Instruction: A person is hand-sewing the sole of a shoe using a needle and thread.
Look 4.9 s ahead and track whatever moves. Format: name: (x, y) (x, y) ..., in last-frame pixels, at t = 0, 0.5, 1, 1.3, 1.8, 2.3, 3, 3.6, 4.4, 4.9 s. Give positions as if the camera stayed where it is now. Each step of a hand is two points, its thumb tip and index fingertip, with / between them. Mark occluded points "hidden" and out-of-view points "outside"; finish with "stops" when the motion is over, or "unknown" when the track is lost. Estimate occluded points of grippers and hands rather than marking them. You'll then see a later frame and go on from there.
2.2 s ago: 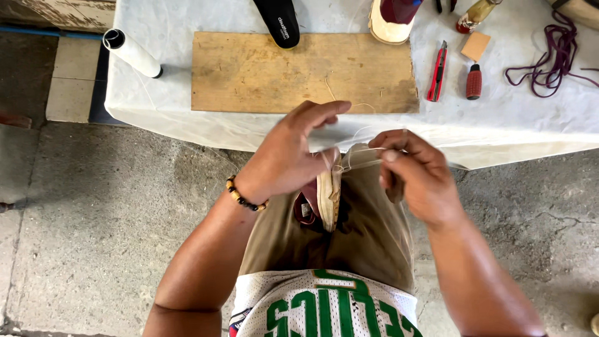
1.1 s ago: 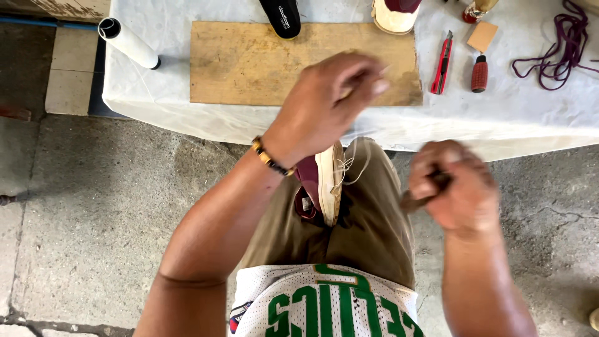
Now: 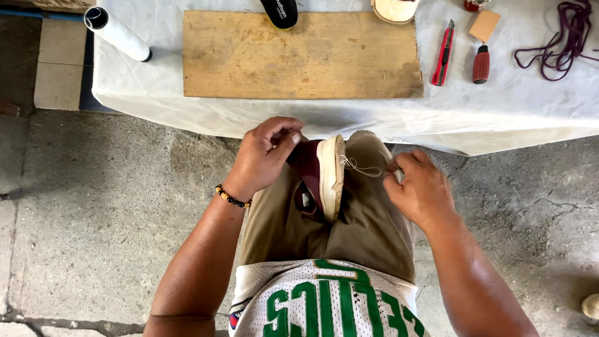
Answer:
maroon sneaker with cream sole: (320, 176) (320, 176) (320, 176) (320, 176) (320, 176) (320, 176) (320, 176) (320, 176) (335, 170) (335, 164)
wooden-handled stitching awl: (399, 175) (380, 179) (371, 171) (397, 188) (370, 170) (378, 176) (391, 173) (375, 172) (432, 165) (421, 133)
white sewing thread: (358, 167) (345, 160) (339, 160) (352, 163) (340, 160) (344, 161) (352, 165) (345, 161) (381, 159) (375, 124)
left hand: (297, 136)/(302, 125) (277, 150)/(283, 133) (268, 159)/(266, 163) (229, 154)/(230, 167) (257, 159)/(262, 160) (265, 159)/(269, 160) (263, 158)/(268, 158) (270, 162)/(271, 160) (327, 152)/(322, 161) (319, 160)/(313, 164)
right hand: (386, 177)/(393, 171) (370, 177)/(376, 174) (347, 166)/(348, 155) (389, 169)/(374, 176) (346, 163)/(348, 159) (359, 170)/(357, 160) (376, 169)/(372, 156) (356, 165)/(352, 155) (436, 140)/(414, 146) (398, 142)/(392, 125)

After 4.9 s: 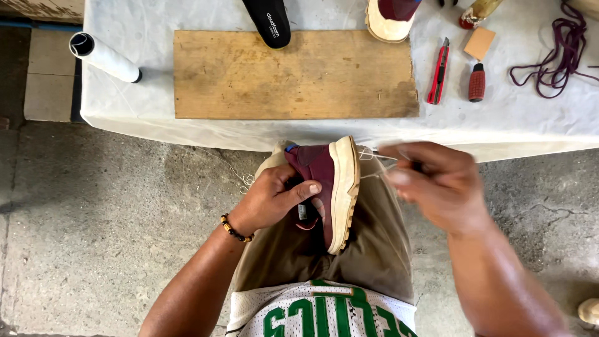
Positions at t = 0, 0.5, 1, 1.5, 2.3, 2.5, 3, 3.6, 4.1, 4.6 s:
maroon sneaker with cream sole: (330, 190) (322, 185) (321, 186) (321, 190) (316, 191) (316, 194) (306, 200) (335, 212) (339, 211) (343, 224)
wooden-handled stitching awl: (416, 167) hidden hidden hidden (404, 176) (401, 185) (423, 201) (403, 196) (395, 195) (398, 205)
white sewing thread: (370, 155) (353, 147) (352, 152) (350, 155) (352, 155) (351, 154) (367, 168) (395, 180) (286, 169) (331, 170)
left hand: (313, 188)/(307, 190) (291, 178)/(279, 189) (267, 193)/(260, 212) (261, 200)/(253, 219) (258, 155)/(240, 139) (321, 182)/(306, 132) (311, 212)/(322, 137) (353, 192)/(339, 141) (351, 223)/(329, 210) (363, 198)/(356, 190)
right hand: (393, 176)/(387, 157) (331, 164)/(362, 156) (332, 166)/(360, 164) (330, 169)/(356, 168) (392, 153)/(383, 160) (388, 160)/(380, 169) (404, 180)/(401, 191) (384, 202)/(400, 149) (377, 198)/(384, 144) (393, 185)/(395, 154)

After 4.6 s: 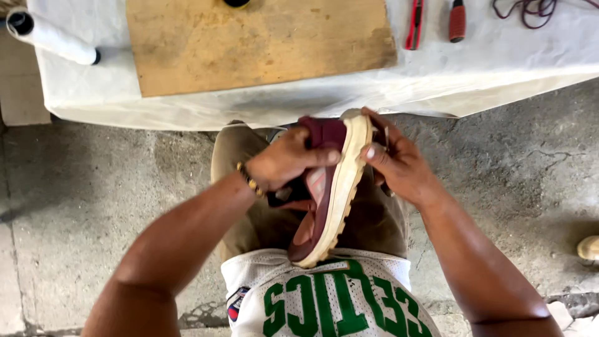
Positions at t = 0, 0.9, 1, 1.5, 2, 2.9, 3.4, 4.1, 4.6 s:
wooden-handled stitching awl: (382, 159) (420, 153) (422, 154) (428, 158) (438, 146) (417, 134) (417, 134) (411, 131) (394, 136)
white sewing thread: (306, 129) (376, 124) (378, 125) (376, 128) (273, 115) (273, 115) (273, 115) (298, 129) hidden
left hand: (344, 156)/(338, 149) (335, 145)/(336, 141) (336, 145)/(336, 141) (338, 144)/(338, 141) (349, 146)/(347, 142) (357, 140)/(343, 151) (342, 136)/(337, 143) (284, 118)/(290, 125) (330, 141)/(337, 143)
right hand: (373, 138)/(375, 108) (409, 157)/(394, 135) (411, 157)/(395, 136) (414, 159)/(394, 137) (435, 151)/(402, 135) (404, 142)/(383, 138) (400, 144)/(383, 133) (402, 139)/(390, 127) (379, 139)/(395, 147)

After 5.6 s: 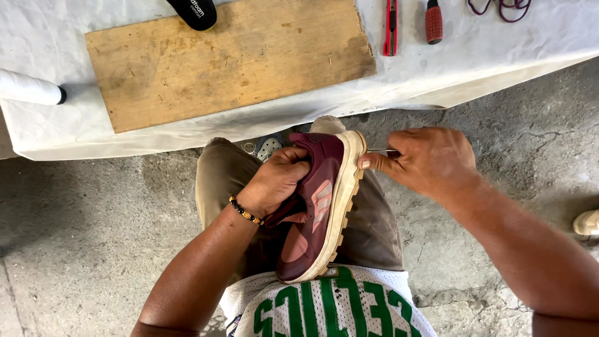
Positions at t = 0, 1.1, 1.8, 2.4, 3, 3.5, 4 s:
wooden-handled stitching awl: (393, 152) (384, 157) (375, 152) (388, 165) (377, 177) (380, 162) (393, 157)
white sewing thread: hidden (377, 138) (262, 141) (365, 147) (359, 145) stops
left hand: (312, 172)/(320, 170) (310, 156)/(314, 156) (229, 140)/(220, 148) (318, 166)/(315, 120) stops
right hand: (360, 164)/(402, 162) (360, 160)/(373, 161) (339, 152)/(361, 158) (384, 169)/(377, 166) (375, 167)/(361, 173) (378, 156)/(368, 158) (379, 150)/(371, 141)

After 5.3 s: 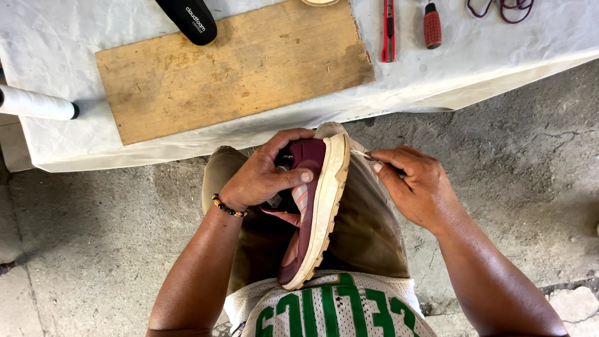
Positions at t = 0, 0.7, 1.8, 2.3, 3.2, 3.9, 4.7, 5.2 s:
maroon sneaker with cream sole: (312, 208) (313, 208) (308, 208) (298, 209) (296, 211) (300, 208) (293, 217) (293, 216)
wooden-handled stitching awl: (391, 168) (390, 167) (521, 96) (453, 140) (420, 93) (405, 138) (422, 152) (363, 144)
white sewing thread: (358, 154) (359, 154) (360, 133) (424, 40) (319, 135) (333, 126) (326, 139) (325, 140)
left hand: (311, 171)/(311, 128) (312, 172)/(311, 128) (317, 161)/(312, 135) (325, 113)/(326, 118) (330, 123)/(331, 128) (316, 115)/(321, 92) (314, 160)/(306, 125) (311, 161)/(305, 122)
right hand: (378, 162)/(370, 155) (378, 163)/(371, 155) (542, 83)/(510, 48) (449, 112)/(421, 81) (387, 70)/(378, 57) (403, 96)/(392, 86) (405, 141)/(408, 133) (340, 144)/(338, 133)

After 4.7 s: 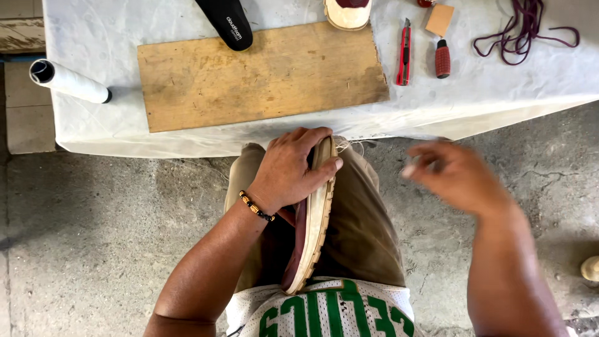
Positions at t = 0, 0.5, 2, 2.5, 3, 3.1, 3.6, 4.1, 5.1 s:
wooden-handled stitching awl: (432, 167) (380, 154) (492, 189) (528, 168) (523, 178) (550, 180) (553, 183) (570, 176) outside
white sewing thread: (348, 145) (347, 146) (401, 153) (417, 144) (432, 154) (435, 148) (448, 152) (456, 165) outside
left hand: (336, 162)/(330, 132) (334, 163)/(331, 128) (323, 154)/(319, 127) (316, 154)/(325, 126) (338, 154)/(340, 153) (344, 155)/(345, 149) (347, 148)/(348, 142) (373, 146)/(373, 150) (345, 138)/(345, 144)
right hand: (418, 156)/(421, 149) (359, 152)/(358, 142) (504, 198)/(513, 171) (581, 158)/(567, 125) (565, 158)/(566, 146) outside/(585, 164) outside (581, 152)/(595, 138) outside

